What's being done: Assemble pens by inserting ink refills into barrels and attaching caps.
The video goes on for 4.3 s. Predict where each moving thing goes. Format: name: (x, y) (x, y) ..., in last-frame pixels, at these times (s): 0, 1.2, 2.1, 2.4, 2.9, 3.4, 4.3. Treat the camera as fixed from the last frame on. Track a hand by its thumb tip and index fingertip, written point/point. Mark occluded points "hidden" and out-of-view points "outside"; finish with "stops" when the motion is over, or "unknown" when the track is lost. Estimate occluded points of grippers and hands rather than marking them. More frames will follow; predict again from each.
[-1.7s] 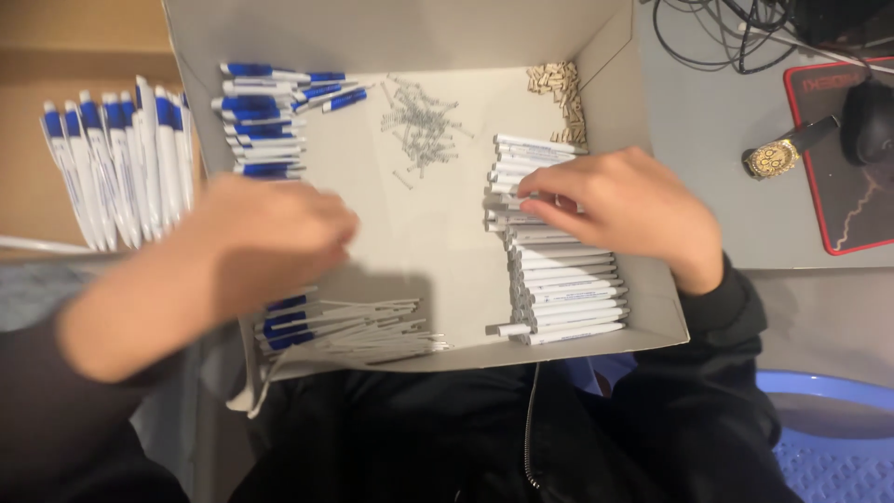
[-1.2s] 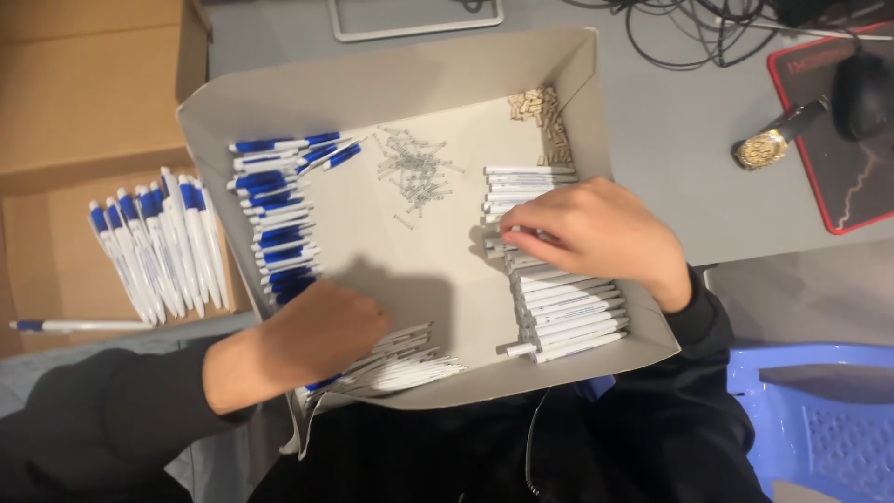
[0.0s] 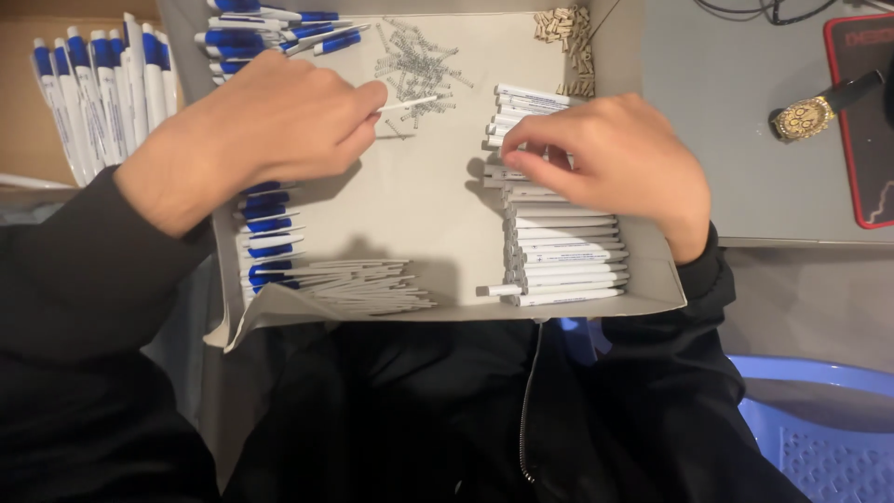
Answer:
thin white ink refill: (391, 108) (401, 117) (445, 67) (471, 78) (438, 113) (435, 137) (426, 148)
white pen barrel: hidden hidden (529, 122) (531, 146) (558, 130) (554, 135) (530, 137)
small metal spring: hidden hidden (456, 145) (485, 157) hidden hidden hidden
left hand: (361, 118)/(333, 125) (374, 118)/(365, 118) (435, 136)/(392, 123) (463, 151)/(416, 136) (430, 123)/(396, 145) (424, 147)/(393, 157) (432, 152)/(435, 144)
right hand: (512, 153)/(513, 162) (524, 148)/(534, 152) (508, 135)/(502, 128) (498, 162)/(492, 156) (531, 132)/(523, 140) (532, 138)/(518, 145) (494, 161)/(494, 146)

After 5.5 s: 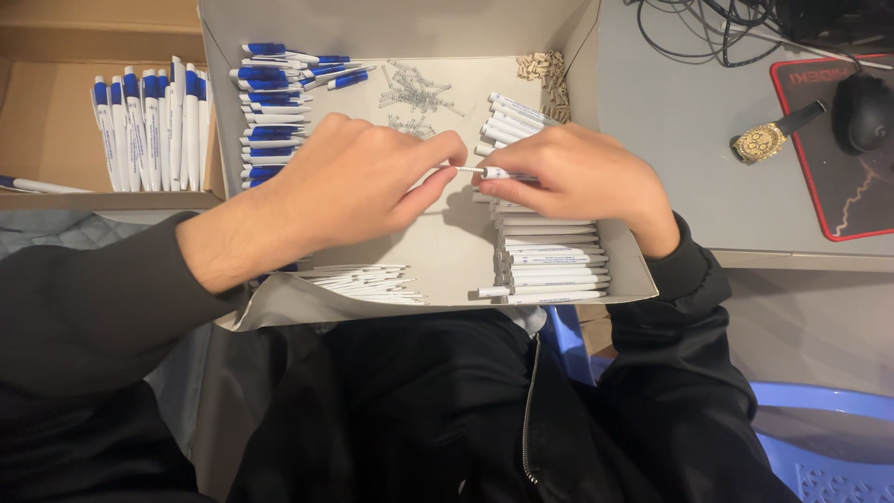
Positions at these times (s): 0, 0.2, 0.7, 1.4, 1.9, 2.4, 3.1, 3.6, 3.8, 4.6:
white pen barrel: (517, 175) (518, 177) (512, 175) (509, 178) (510, 178) (509, 177) (530, 137) (454, 170) (446, 168) (393, 156)
blue pen cap with white clip: hidden hidden hidden hidden hidden (349, 99) (406, 138) (421, 197) (416, 185) (373, 166)
left hand: (446, 169)/(444, 164) (459, 184)/(470, 164) (438, 185)/(483, 109) (327, 90)/(323, 81) (333, 87)/(324, 82) (335, 103)/(326, 91) (409, 147)/(404, 138) (425, 212)/(421, 194) (424, 202)/(414, 182) (381, 188)/(383, 162)
right hand: (485, 186)/(512, 194) (486, 190)/(509, 193) (488, 184)/(511, 195) (488, 183)/(486, 195) (487, 184)/(486, 195) (487, 186)/(487, 196) (504, 142)/(491, 157) (442, 198)/(438, 188) (437, 201)/(431, 181) (534, 67)/(528, 69)

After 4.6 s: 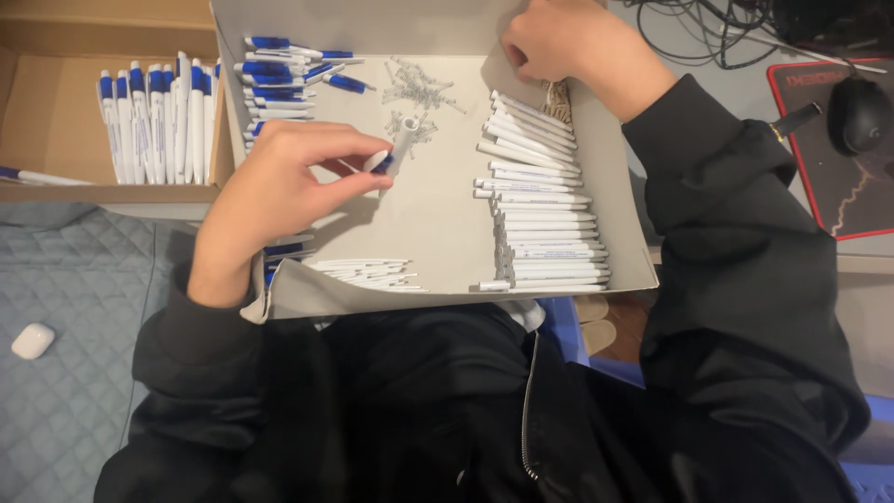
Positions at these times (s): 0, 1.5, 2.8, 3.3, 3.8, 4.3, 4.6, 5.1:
white pen barrel: (398, 154) (419, 174) (419, 180) (418, 180) (422, 179) (476, 129) (474, 140) (469, 157)
blue pen cap with white clip: (379, 163) (399, 181) (401, 184) (404, 184) (405, 185) (395, 154) (393, 151) (406, 172)
left hand: (386, 185)/(388, 159) (404, 201)/(417, 182) (407, 201)/(420, 182) (409, 203)/(418, 186) (414, 206)/(409, 203) (398, 173)/(392, 159) (387, 162)/(400, 156) (404, 185)/(413, 178)
right hand: (535, 70)/(530, 72) (444, 130)/(444, 137) (447, 142)/(436, 149) (439, 158)/(425, 144) (433, 168)/(417, 162) (446, 132)/(445, 135) (448, 149)/(436, 143) (439, 182)/(430, 171)

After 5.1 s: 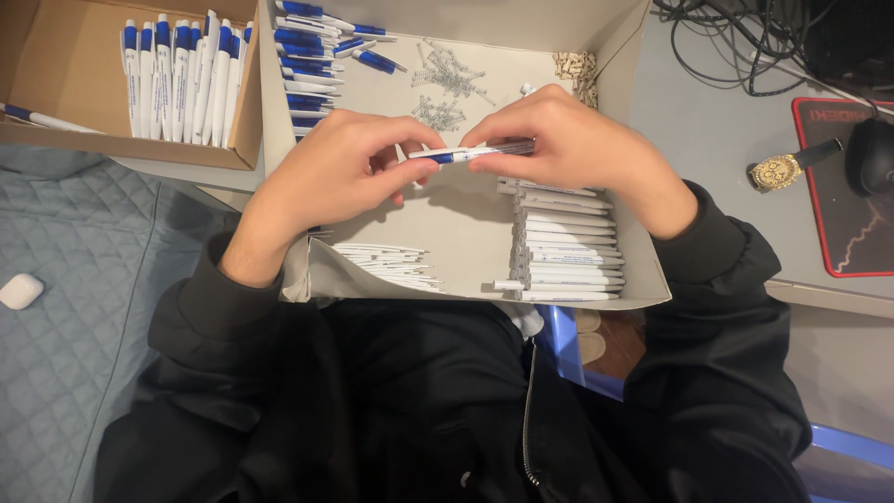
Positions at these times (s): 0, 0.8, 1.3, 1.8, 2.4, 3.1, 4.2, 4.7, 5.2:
white pen barrel: (503, 148) (491, 158) (496, 152) (495, 159) (483, 174) stops
blue pen cap with white clip: (437, 156) (422, 166) (410, 160) (413, 170) (399, 178) stops
left hand: (434, 169)/(443, 164) (439, 173)/(443, 166) (423, 163)/(432, 157) (425, 178)/(432, 167) (437, 193)/(436, 176) (436, 170)/(418, 200) (440, 188)/(443, 187) (438, 177)/(432, 192) (436, 169)/(428, 198)
right hand: (470, 170)/(460, 159) (463, 182)/(456, 171) (543, 152)/(525, 137) (539, 157)/(525, 149) (526, 170)/(515, 177) (521, 187)/(516, 183) (523, 176)/(537, 206) (518, 195)/(526, 199) (520, 186)/(516, 193)

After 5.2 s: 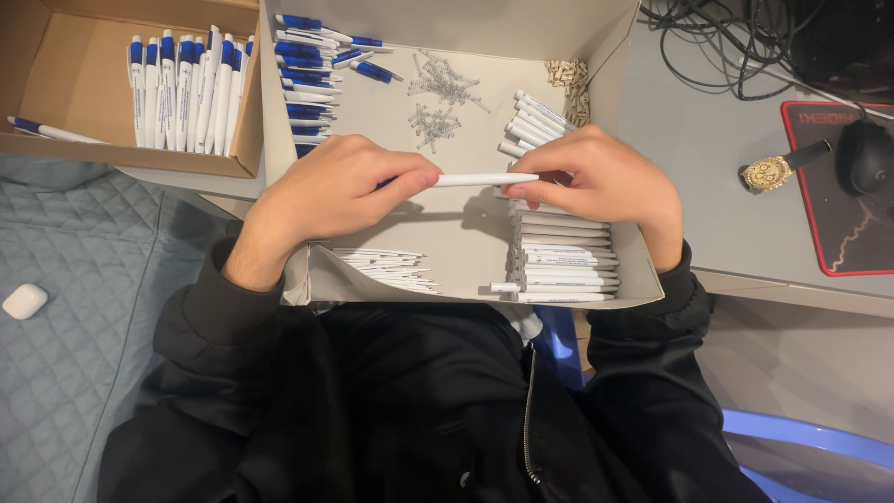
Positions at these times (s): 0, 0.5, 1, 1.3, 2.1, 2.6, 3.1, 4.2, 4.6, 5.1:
left hand: (430, 173)/(423, 202) (434, 196)/(434, 191) (434, 195)/(433, 193) (434, 189)/(434, 195) (435, 181)/(442, 189) (436, 191)/(440, 179) (435, 178)/(435, 185) (431, 185)/(435, 171) (428, 174)/(431, 183) (433, 197)/(432, 176)
right hand: (512, 190)/(509, 196) (510, 188)/(523, 206) (509, 179)/(528, 212) (509, 194)/(512, 198) (506, 182)/(527, 209) (507, 178)/(526, 211) (509, 194)/(509, 195) (507, 182)/(529, 216) (509, 194)/(504, 195) (511, 186)/(517, 207)

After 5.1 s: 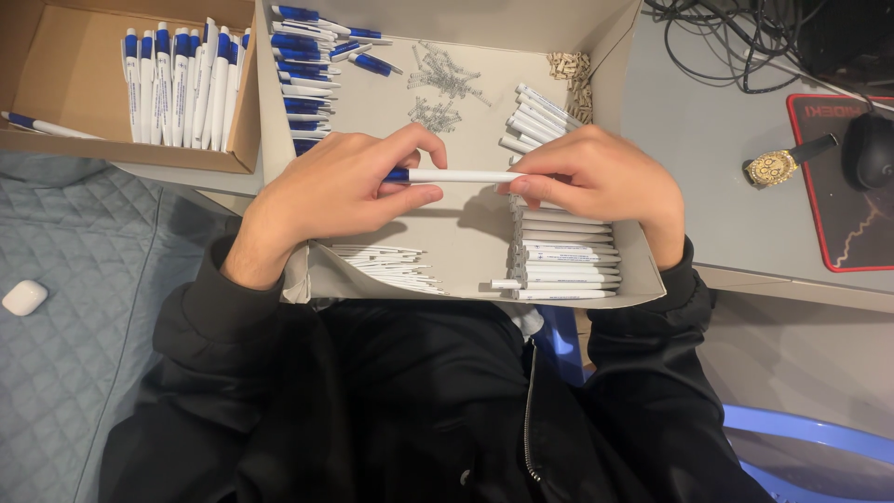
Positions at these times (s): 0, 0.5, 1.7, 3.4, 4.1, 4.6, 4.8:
white pen barrel: (471, 176) (471, 177) (473, 178) (156, 98) hidden hidden hidden
blue pen cap with white clip: (397, 175) (397, 175) (396, 176) (140, 45) hidden hidden hidden
left hand: (434, 193)/(432, 172) (432, 184)/(433, 175) (432, 174)/(432, 181) outside/(133, 16) (353, 157)/(320, 159) (348, 264)/(358, 258) (346, 260)/(356, 256)

